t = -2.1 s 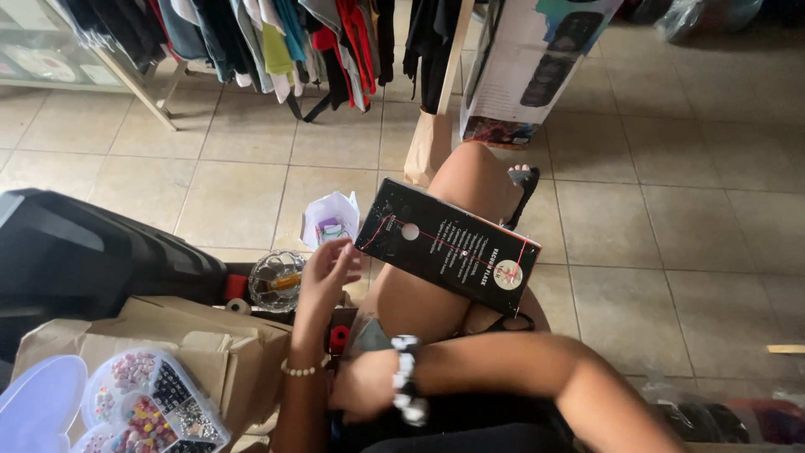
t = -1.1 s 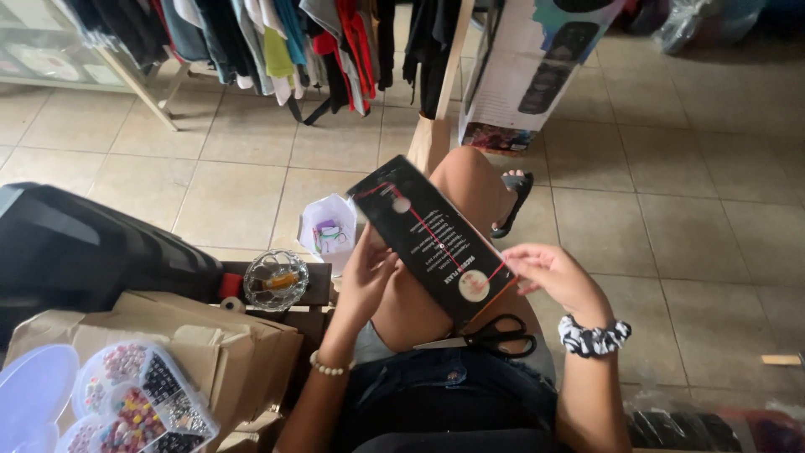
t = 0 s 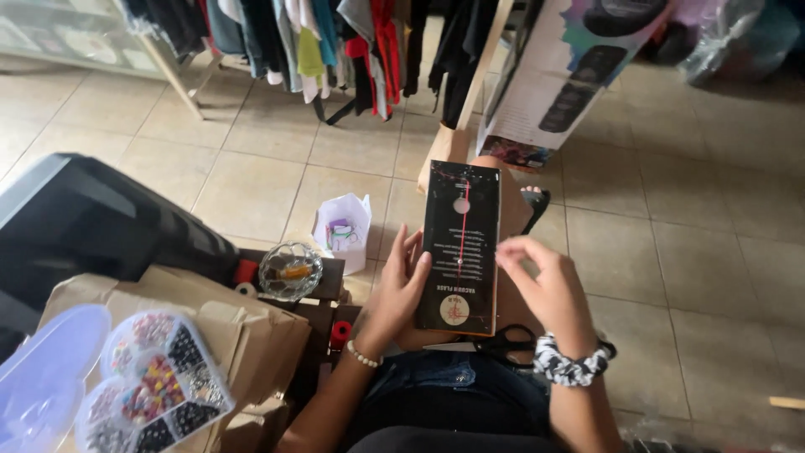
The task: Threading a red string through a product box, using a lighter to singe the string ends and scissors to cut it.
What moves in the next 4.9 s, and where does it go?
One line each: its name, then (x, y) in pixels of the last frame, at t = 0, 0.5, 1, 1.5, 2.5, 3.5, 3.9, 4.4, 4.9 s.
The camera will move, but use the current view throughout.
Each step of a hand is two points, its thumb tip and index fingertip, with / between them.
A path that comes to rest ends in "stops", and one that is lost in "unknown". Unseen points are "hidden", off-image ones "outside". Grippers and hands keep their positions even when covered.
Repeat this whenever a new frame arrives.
loose red string: hidden hidden hidden hidden (518, 286) (493, 264) (446, 278) (451, 276) (457, 277)
left hand: (430, 258)/(404, 222) (426, 259)/(409, 231) (429, 263)/(417, 236) (425, 258)/(411, 234) (434, 309)/(437, 327) (361, 265)/(360, 249) (411, 275)/(410, 260) (404, 254)/(407, 258) (417, 236)/(413, 236)
right hand: (493, 265)/(490, 260) outside unknown

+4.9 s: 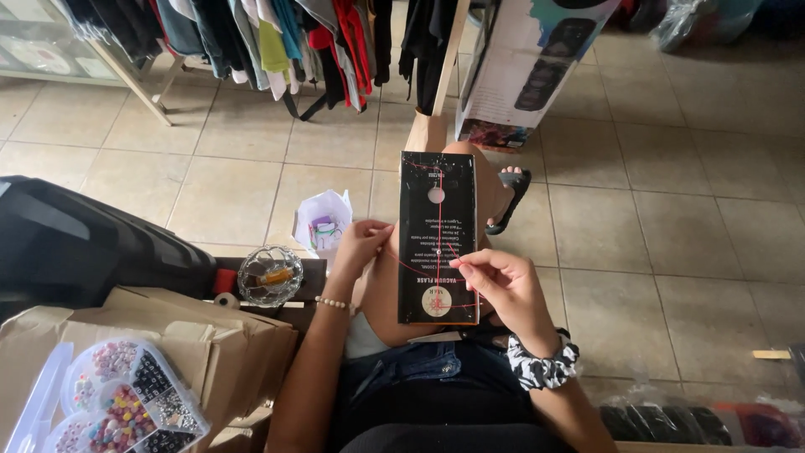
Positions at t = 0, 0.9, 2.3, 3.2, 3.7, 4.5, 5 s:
loose red string: (434, 268) (425, 255) (436, 283) (418, 262) (389, 248) (349, 267) (363, 277)
left hand: (394, 229)/(390, 230) (415, 253)/(413, 246) (448, 300)/(447, 293) (408, 245)/(409, 246) (206, 214)/(214, 213) (126, 264)/(143, 266) (133, 270)/(148, 270)
right hand: (460, 268)/(454, 264) (438, 269)/(430, 263) (438, 293)/(439, 287) (444, 299)/(427, 274) (484, 264)/(472, 268) (475, 269)/(470, 264) (470, 279)/(461, 278)

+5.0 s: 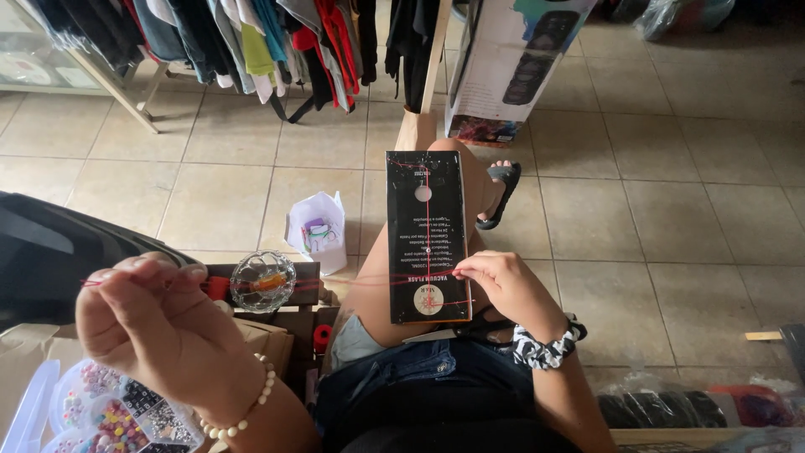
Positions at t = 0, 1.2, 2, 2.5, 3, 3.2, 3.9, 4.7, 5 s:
loose red string: (352, 278) (505, 282) (460, 248) (461, 268) (446, 266) (446, 263) (435, 266) stops
left hand: (115, 281)/(130, 280) (221, 238)/(218, 239) (443, 272)/(440, 266) (434, 276)/(429, 272) (414, 277)/(412, 270) stops
right hand: (461, 275)/(453, 274) (653, 219)/(644, 217) (473, 272)/(483, 222) (466, 272)/(467, 264) (456, 267)/(450, 264) (455, 259)/(452, 258) (440, 268)/(440, 265) (433, 271)/(433, 268) (431, 268)/(432, 266)

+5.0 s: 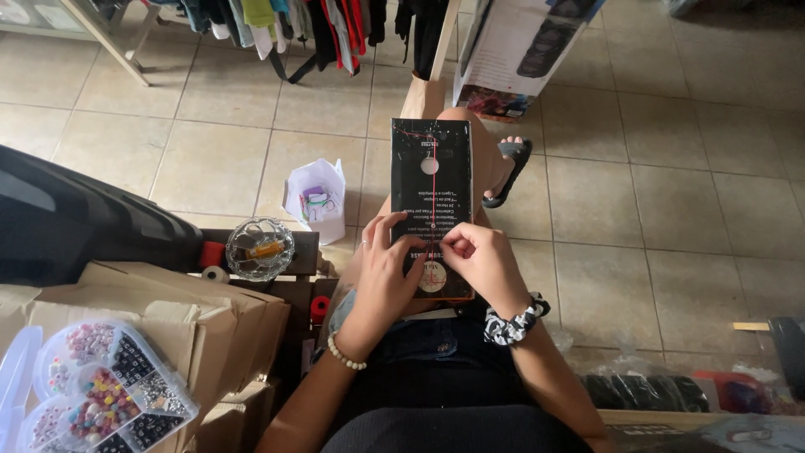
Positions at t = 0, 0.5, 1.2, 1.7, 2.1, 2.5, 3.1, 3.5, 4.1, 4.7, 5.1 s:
left hand: (422, 259)/(421, 247) (436, 256)/(426, 244) (425, 250)/(428, 246) (422, 260)/(420, 252) (425, 259)/(423, 253) (422, 255)/(418, 253) (314, 226)/(322, 234) (251, 221)/(260, 215) (187, 211)/(193, 203) (172, 196)/(173, 187) (154, 211)/(158, 200)
right hand: (439, 246)/(439, 244) (444, 247)/(445, 241) (443, 254)/(442, 245) (446, 258)/(449, 254) (437, 258)/(441, 252) (438, 258)/(437, 251) (493, 258)/(487, 228) (503, 255)/(499, 247) (483, 263)/(477, 257) (484, 264)/(477, 258) (462, 257)/(458, 258)

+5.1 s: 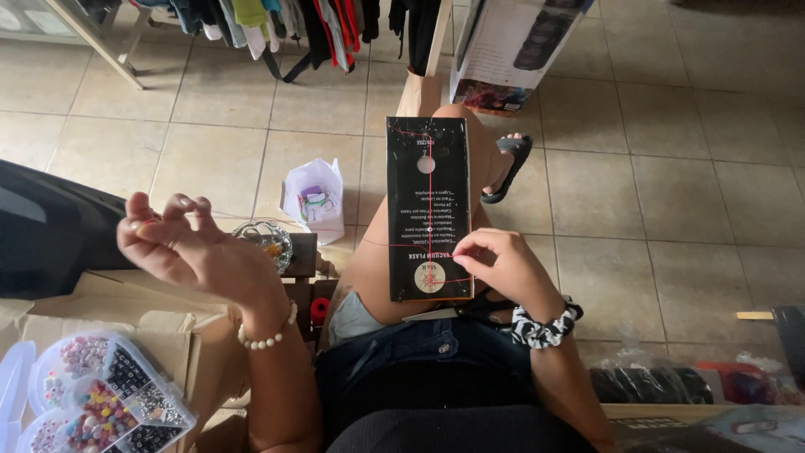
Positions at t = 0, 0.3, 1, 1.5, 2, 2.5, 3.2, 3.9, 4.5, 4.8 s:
loose red string: (421, 252) (425, 252) (433, 256) (424, 233) (431, 222) (422, 225) (420, 238) (447, 243) (433, 246) (440, 245)
left hand: (143, 221)/(147, 210) (141, 231)/(150, 226) (387, 206)/(401, 208) (427, 235)/(437, 228) (425, 240)/(433, 235) (430, 244)/(436, 236) (428, 251)/(424, 242) (422, 250)/(431, 253) (430, 251)/(435, 253) (417, 245)/(427, 240)
right hand: (459, 258)/(454, 259) (510, 229)/(509, 239) (501, 212)/(502, 210) (440, 242)/(431, 236) (436, 250)/(425, 234) (440, 246)/(434, 243) (445, 254)/(441, 252) (445, 264)/(436, 254) (434, 253)/(434, 237) (443, 252)/(446, 242)

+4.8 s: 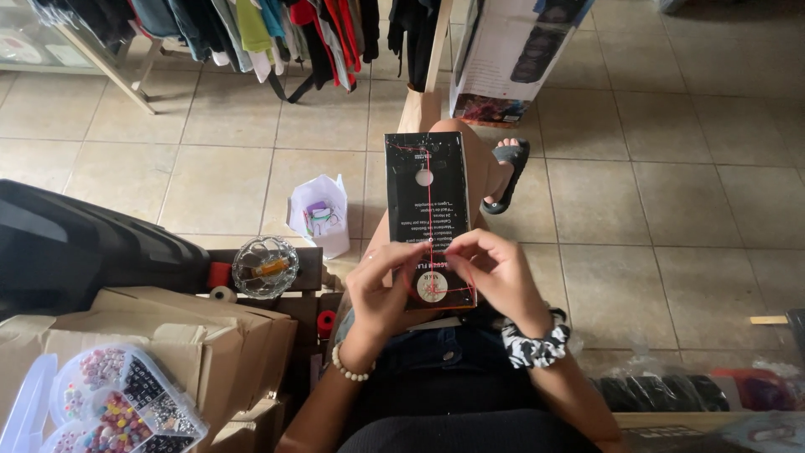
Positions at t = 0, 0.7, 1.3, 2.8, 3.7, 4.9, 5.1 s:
loose red string: (439, 253) (432, 257) (424, 257) (433, 276) stops
left hand: (417, 253)/(426, 247) (311, 258)/(314, 247) (288, 259)/(290, 247) (413, 280)/(411, 277) (398, 286)/(395, 283) (393, 291)/(394, 287) (389, 287)/(390, 282)
right hand: (443, 260)/(446, 250) (545, 262)/(543, 256) (584, 266)/(586, 264) (457, 284)/(453, 283) (462, 278)/(456, 280) (477, 280)/(474, 285) (477, 281)/(473, 283)

